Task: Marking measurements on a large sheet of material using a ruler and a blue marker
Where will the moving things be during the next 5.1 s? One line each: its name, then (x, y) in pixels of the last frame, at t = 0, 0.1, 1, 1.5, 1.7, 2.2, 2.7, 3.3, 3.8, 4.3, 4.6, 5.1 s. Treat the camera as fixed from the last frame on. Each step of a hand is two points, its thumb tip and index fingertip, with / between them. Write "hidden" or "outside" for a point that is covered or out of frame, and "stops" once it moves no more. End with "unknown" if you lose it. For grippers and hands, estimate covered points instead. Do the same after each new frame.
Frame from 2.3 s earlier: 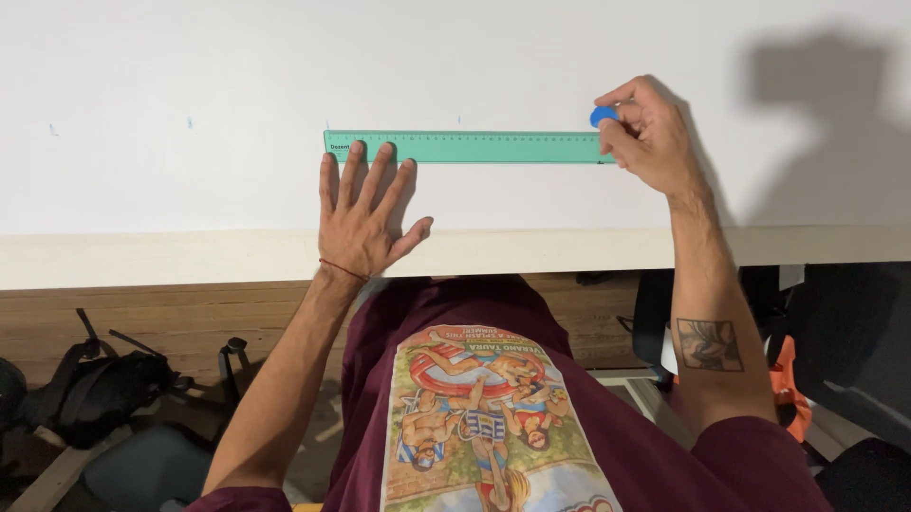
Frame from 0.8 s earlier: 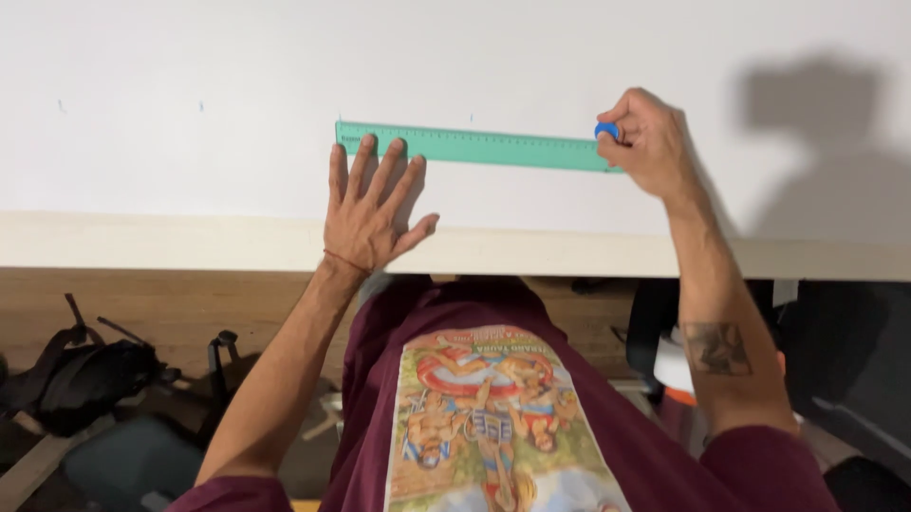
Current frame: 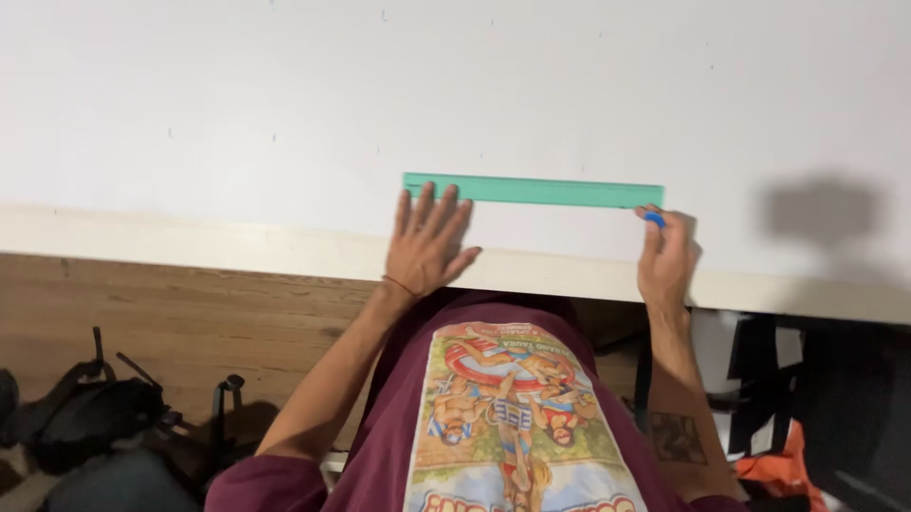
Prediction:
green plastic ruler: (534, 192) (576, 198) (712, 198) (708, 198) (707, 197) (708, 196) (710, 199) (706, 200) stops
blue chalk marker: (655, 219) (695, 224) (819, 228) (731, 185) (715, 171) (701, 169) (695, 166) (693, 168) (675, 179) (675, 180) (678, 172) (673, 182)
left hand: (484, 248)/(475, 201) (525, 254)/(516, 207) (646, 252)/(643, 203) stops
right hand: (654, 216)/(657, 212) (694, 222)/(695, 218) (821, 229)/(816, 217) (732, 191)/(737, 181) (716, 176)/(719, 168) (703, 174)/(699, 161) (696, 170)/(692, 159) (697, 173)/(692, 161) (677, 182)/(675, 171) (674, 184)/(674, 172) (671, 183)/(671, 171) (665, 186)/(669, 172)

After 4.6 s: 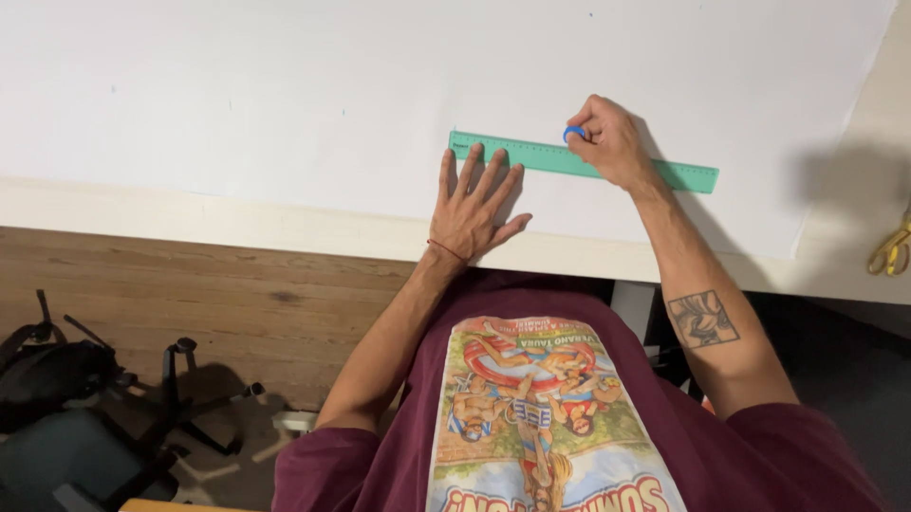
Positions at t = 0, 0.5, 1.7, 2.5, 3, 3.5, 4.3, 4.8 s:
green plastic ruler: (582, 162) (580, 168) (581, 160) (577, 163) (584, 162) (656, 193) (793, 181) (805, 181)
blue chalk marker: (574, 134) (568, 144) (679, 150) (670, 152) (675, 142) (785, 182) outside (780, 152)
left hand: (532, 218)/(521, 169) (532, 220)/(521, 170) (534, 220)/(526, 167) (534, 217)/(523, 169) (534, 216)/(526, 168) (595, 254)/(601, 204) (700, 248)/(711, 184) (704, 249)/(712, 185)
right hand: (566, 145)/(567, 132) (559, 148)/(565, 133) (676, 152)/(682, 149) (667, 154)/(669, 141) (664, 149)/(669, 135) (791, 173)/(804, 169) outside (782, 150)/(785, 147)

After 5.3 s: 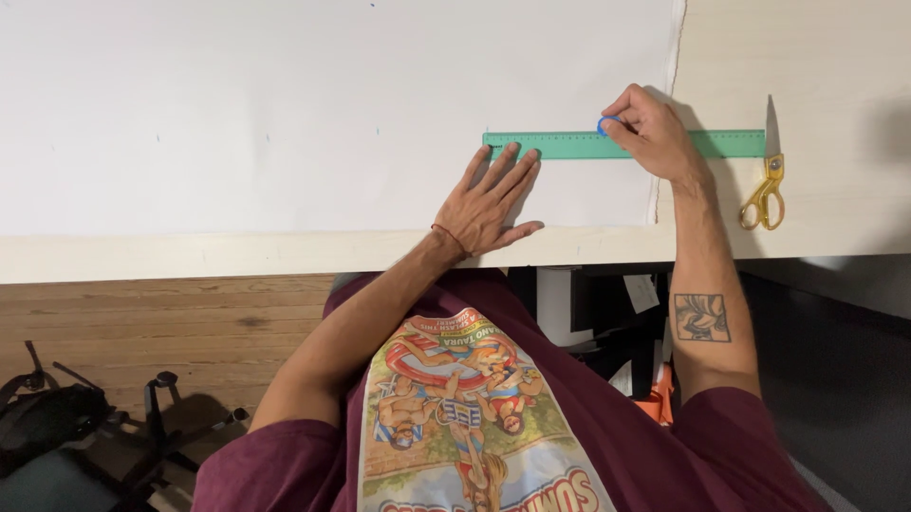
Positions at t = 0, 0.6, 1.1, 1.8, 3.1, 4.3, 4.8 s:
green plastic ruler: (623, 145) (623, 148) (621, 149) (603, 177) (9, 357) outside outside
blue chalk marker: (608, 125) (611, 125) (612, 128) (713, 119) (122, 341) outside outside
left hand: (543, 229)/(539, 162) (539, 227)/(538, 173) (537, 228)/(539, 179) (510, 222)/(514, 198) outside outside outside
right hand: (604, 126)/(611, 123) (603, 126)/(612, 126) (600, 125)/(606, 119) (714, 115)/(712, 120) (113, 344)/(129, 345) outside outside

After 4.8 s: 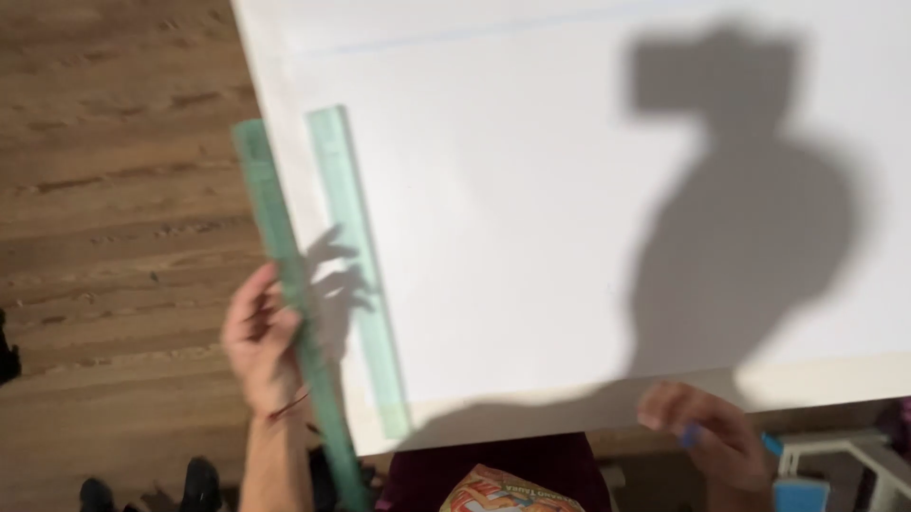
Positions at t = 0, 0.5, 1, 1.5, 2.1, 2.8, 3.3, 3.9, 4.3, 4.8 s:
green plastic ruler: (299, 313) (341, 292) (441, 245) (450, 230) (454, 228) (455, 231) (454, 229) (450, 231) stops
blue chalk marker: (692, 435) (576, 437) (479, 439) (479, 431) (482, 427) (483, 424) (485, 422) (539, 290) (533, 145) (526, 127)
left hand: (294, 313)/(269, 270) (349, 322)/(311, 275) (459, 262)/(426, 168) (472, 256)/(450, 141) (469, 280)/(452, 136) (469, 275)/(453, 141) (469, 279)/(452, 142) (464, 282)/(447, 145) stops
right hand: (699, 435)/(674, 438) (710, 432)/(683, 440) (480, 427)/(482, 434) (477, 425)/(484, 423) (480, 425)/(485, 417) (482, 427)/(484, 414) (483, 425)/(487, 410) (538, 299)/(544, 285) (527, 155)/(539, 133) (521, 135)/(531, 117)

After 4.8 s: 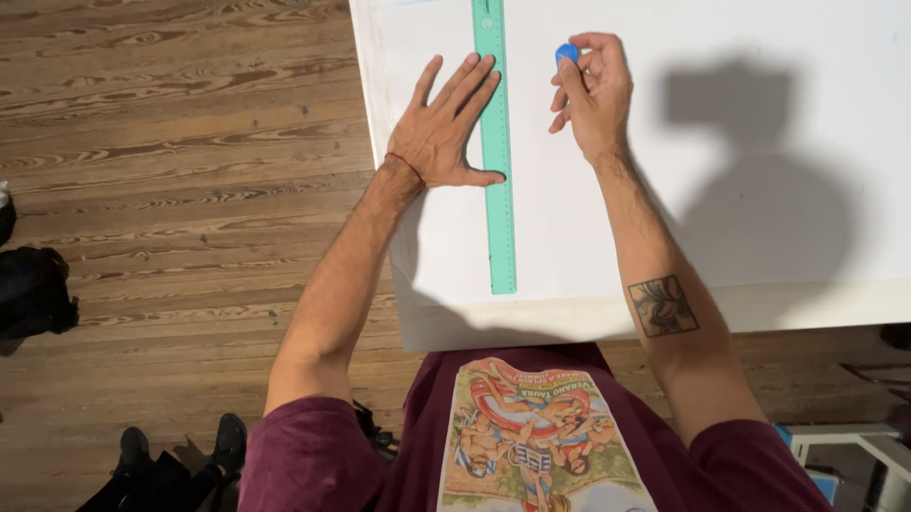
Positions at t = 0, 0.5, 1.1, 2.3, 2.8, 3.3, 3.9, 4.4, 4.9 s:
blue chalk marker: (568, 54) (560, 52) outside hidden hidden hidden (523, 241) (523, 216) outside
right hand: (564, 60)/(572, 46) (557, 58)/(566, 43) outside unknown

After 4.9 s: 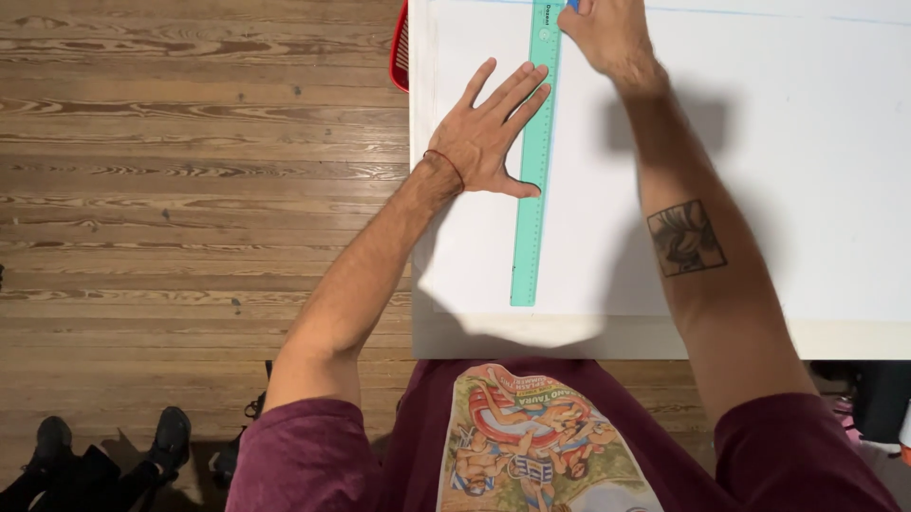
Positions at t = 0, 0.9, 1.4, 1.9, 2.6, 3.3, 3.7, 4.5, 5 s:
green plastic ruler: (535, 154) (526, 191) (529, 201) (530, 197) (532, 199) (527, 201) (496, 203) (383, 212) (616, 186)
blue chalk marker: (574, 4) (588, 233) (548, 243) (547, 243) (540, 306) (557, 307) (642, 308) (789, 252) (772, 253)
left hand: (539, 197)/(547, 84) (537, 232)/(536, 128) (533, 270)/(540, 168) (532, 267)/(544, 169) (533, 272)/(545, 166) (529, 268)/(540, 167) (503, 262)/(503, 168) (385, 246)/(366, 241) (626, 220)/(614, 179)
right hand: (572, 18)/(588, 20) (586, 237)/(593, 231) (546, 247)/(553, 239) (543, 247)/(553, 246) (538, 310)/(546, 305) (551, 313)/(559, 306) (640, 315)/(638, 307) (788, 257)/(785, 249) (776, 256)/(767, 243)

